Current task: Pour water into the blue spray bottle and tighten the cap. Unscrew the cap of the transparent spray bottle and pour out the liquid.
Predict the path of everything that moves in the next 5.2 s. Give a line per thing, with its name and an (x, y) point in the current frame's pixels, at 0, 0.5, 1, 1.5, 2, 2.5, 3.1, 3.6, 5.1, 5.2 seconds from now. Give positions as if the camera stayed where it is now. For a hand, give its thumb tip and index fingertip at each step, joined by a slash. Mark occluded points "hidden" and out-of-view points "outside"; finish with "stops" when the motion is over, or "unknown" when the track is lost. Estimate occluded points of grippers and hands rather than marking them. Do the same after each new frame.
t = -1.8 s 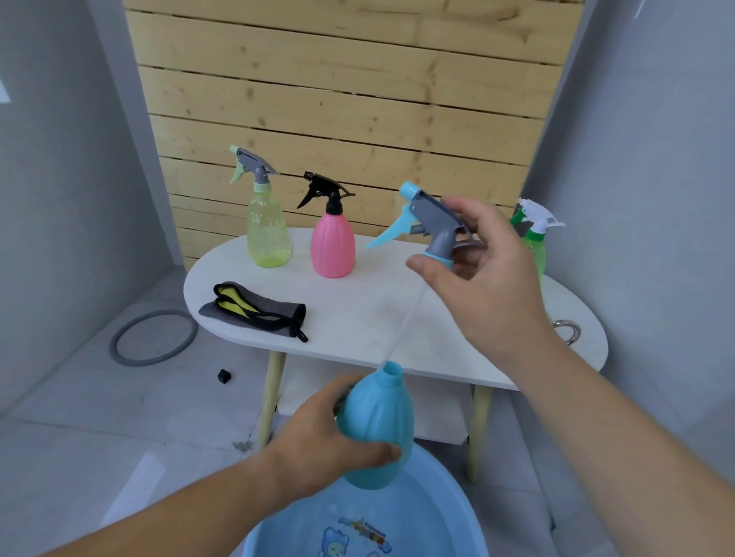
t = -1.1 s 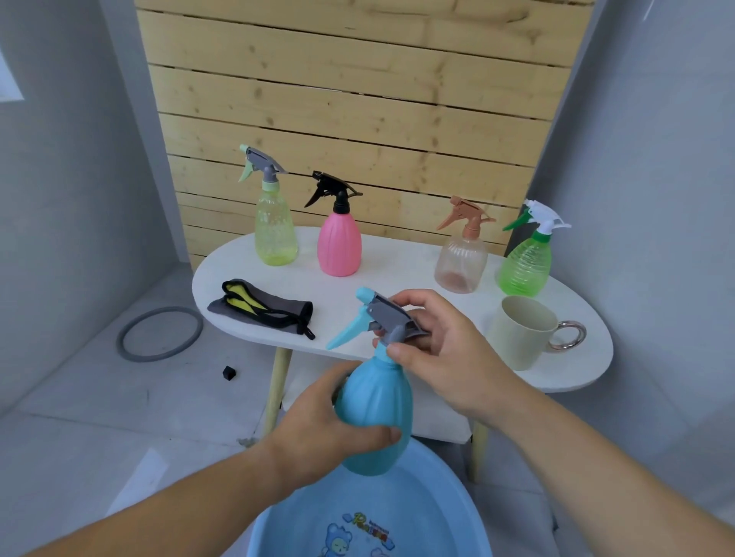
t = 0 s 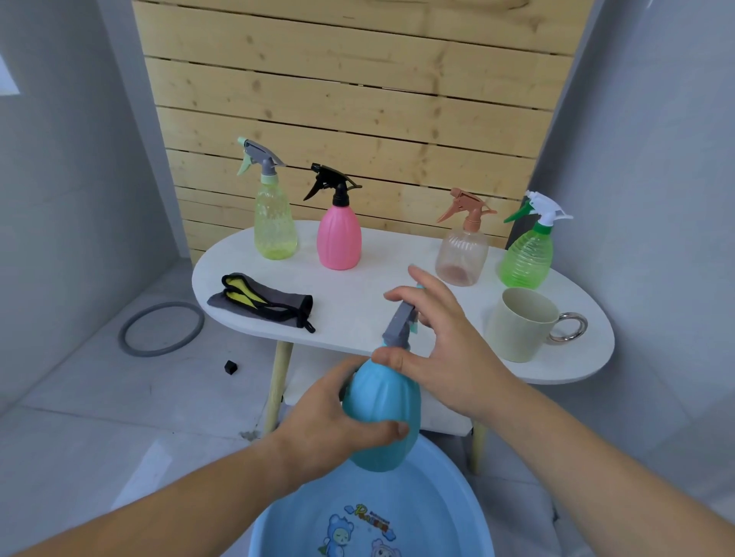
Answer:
blue spray bottle: (382, 411) (379, 408) (373, 403) (386, 390) (410, 358) (404, 271) (402, 248) (405, 242) stops
grey and blue spray head: (401, 324) (412, 325) (407, 328) (409, 293) (430, 267) (408, 190) (399, 194) (407, 189) stops
left hand: (403, 428)/(388, 365) (400, 425)/(381, 366) (400, 419)/(375, 366) (396, 403)/(379, 361) (400, 363)/(400, 337) (418, 306)/(395, 261) (406, 272)/(399, 232) (409, 264)/(396, 226) (398, 280)/(389, 270) (399, 286)/(393, 278)
right hand: (374, 353)/(381, 292) (413, 313)/(405, 317) (378, 345)/(403, 327) (452, 277)/(406, 300) (416, 298)/(402, 288) (400, 234)/(403, 229) (416, 230)/(413, 222) (414, 237)/(419, 226) (455, 224)/(476, 226) (473, 213)/(476, 223)

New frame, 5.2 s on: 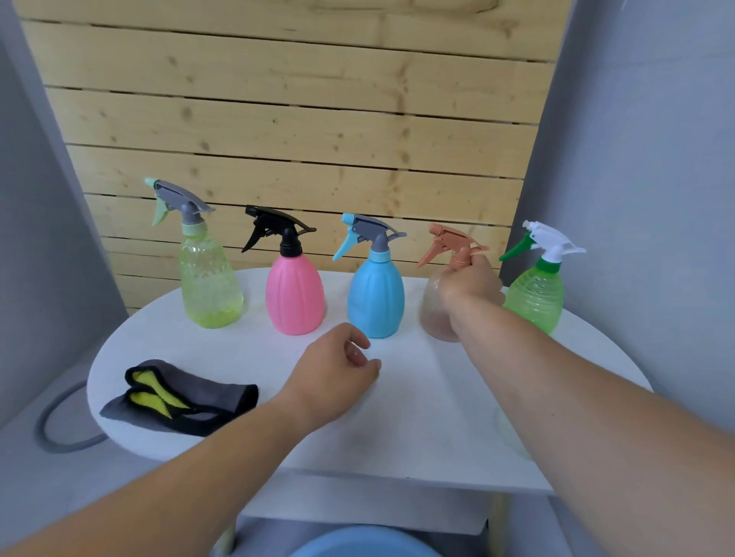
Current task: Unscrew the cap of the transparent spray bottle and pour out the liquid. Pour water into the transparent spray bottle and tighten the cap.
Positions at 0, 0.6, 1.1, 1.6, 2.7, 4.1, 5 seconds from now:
transparent ribbed spray bottle: (439, 308) (443, 418) outside outside outside outside outside
orange spray head with tube: (454, 243) (507, 251) (479, 393) (474, 413) (435, 391) (426, 408) (426, 408)
cream mug with metal handle: (509, 433) (509, 433) (509, 433) (509, 433) (509, 433) (539, 436) outside
left hand: (374, 359)/(366, 348) (496, 532)/(413, 372) outside/(407, 542) outside outside/(332, 556) outside outside
right hand: (461, 252)/(465, 262) (463, 304)/(486, 317) (488, 472)/(439, 443) (469, 466)/(448, 442) (410, 407)/(406, 397) (596, 476)/(609, 515) outside

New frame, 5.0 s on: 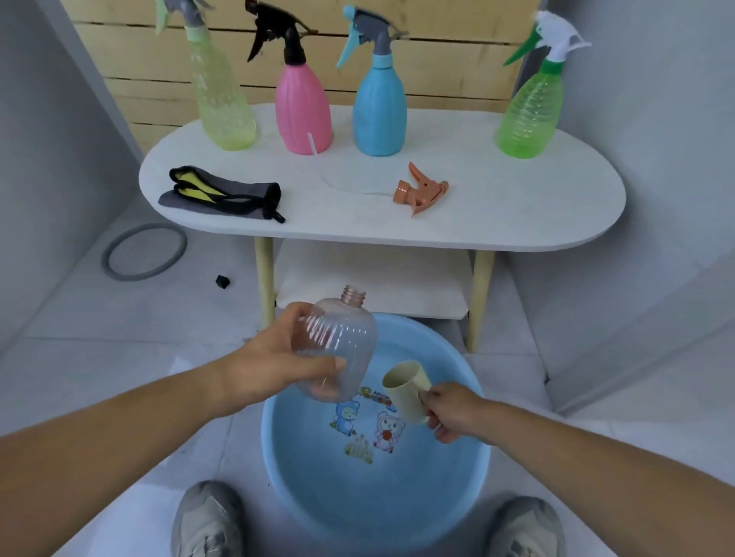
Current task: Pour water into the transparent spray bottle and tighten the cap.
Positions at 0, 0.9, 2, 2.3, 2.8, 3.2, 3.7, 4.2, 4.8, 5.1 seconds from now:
transparent ribbed spray bottle: (336, 347) (340, 375) (329, 350) (341, 352) stops
cream mug with metal handle: (408, 389) (403, 405) (394, 283) (398, 275) (398, 271) (393, 268) (393, 263) (393, 257) (391, 250) (388, 246)
left hand: (341, 369)/(330, 321) (350, 397)/(330, 347) (333, 380)/(326, 308) (345, 384)/(339, 311) (350, 385)/(341, 310) stops
right hand: (425, 396)/(427, 412) (416, 399)/(419, 413) (461, 295)/(464, 329) (467, 286)/(466, 315) (464, 288)/(464, 317) (456, 287)/(461, 314) (453, 273)/(461, 307) (455, 280)/(461, 301) (450, 286)/(450, 299) (447, 286)/(451, 300)

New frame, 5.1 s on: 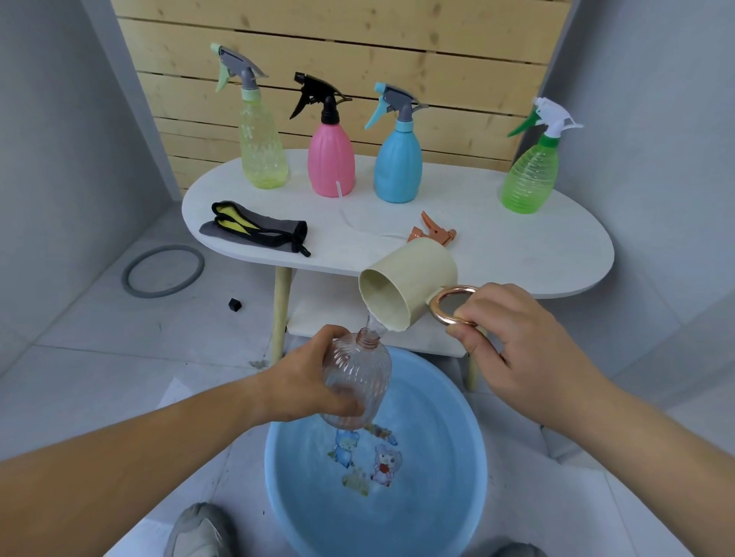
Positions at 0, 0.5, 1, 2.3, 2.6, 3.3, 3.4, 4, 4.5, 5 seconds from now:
transparent ribbed spray bottle: (356, 379) (354, 379) (352, 380) (347, 373) (333, 353) (359, 363) (359, 364) (359, 366) stops
cream mug with metal handle: (408, 284) (392, 285) (405, 398) (393, 411) (398, 366) (406, 294) (406, 291) (411, 286) stops
left hand: (363, 408)/(354, 337) (361, 410)/(352, 338) (360, 408)/(347, 344) (353, 399)/(342, 336) (340, 380)/(324, 319) (373, 398)/(355, 319) (370, 396)/(357, 323) stops
right hand: (457, 323)/(460, 335) (444, 333)/(449, 343) (429, 392)/(429, 411) (415, 412)/(417, 429) (432, 374)/(435, 398) (467, 312)/(467, 340) (469, 313)/(469, 336) (480, 311)/(473, 325) (475, 310)/(472, 327) (468, 311)/(472, 328)

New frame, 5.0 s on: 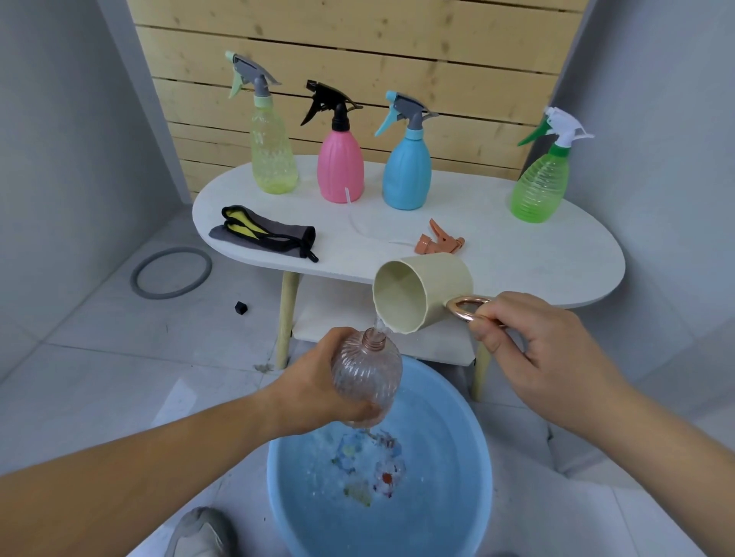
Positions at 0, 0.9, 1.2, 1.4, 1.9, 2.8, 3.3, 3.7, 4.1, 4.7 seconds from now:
transparent ribbed spray bottle: (366, 378) (368, 383) (367, 383) (365, 380) (363, 380) (367, 388) (357, 376) (330, 348) (348, 361) (364, 364)
cream mug with metal handle: (421, 292) (412, 285) (398, 287) (401, 291) (413, 408) (410, 448) (396, 413) (400, 365) (412, 312) (416, 292)
left hand: (379, 409)/(365, 335) (377, 415)/(366, 340) (377, 414)/(365, 341) (376, 412)/(363, 338) (374, 412)/(360, 342) (376, 421)/(368, 352) (367, 406)/(356, 341) (345, 381)/(328, 317) (362, 390)/(345, 324) (377, 395)/(361, 324)
right hand: (478, 321)/(481, 339) (467, 331)/(472, 341) (458, 340)/(463, 348) (451, 343)/(456, 355) (436, 397)/(433, 416) (431, 430)/(430, 446) (414, 416)/(415, 439) (440, 375)/(435, 396) (477, 321)/(470, 358) (476, 315)/(468, 336)

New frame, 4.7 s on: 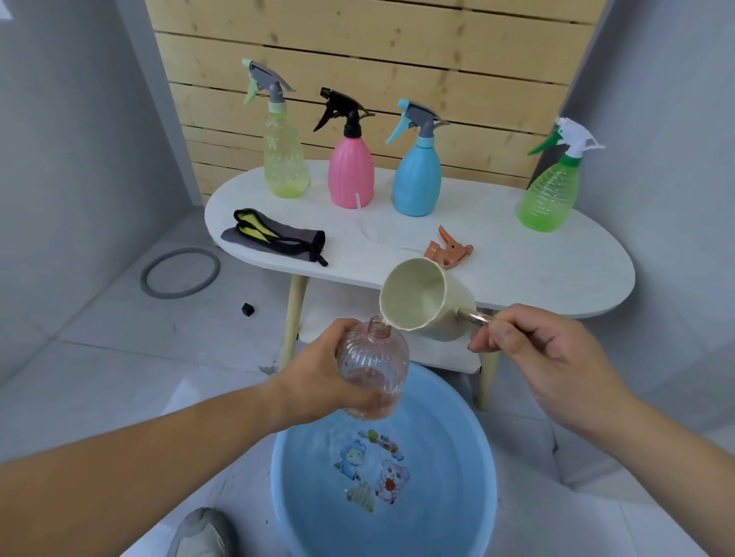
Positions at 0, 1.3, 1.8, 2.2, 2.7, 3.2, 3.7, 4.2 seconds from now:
cream mug with metal handle: (426, 299) (433, 295) (434, 296) (433, 294) (428, 294) (439, 332) (446, 346) (463, 331)
right hand: (486, 323)/(478, 343) (490, 330)/(479, 343) (486, 329)/(479, 341) (486, 331)/(481, 341) (479, 337)/(478, 347) (480, 335)/(477, 359) (468, 371)/(466, 382) (503, 329)/(503, 340)

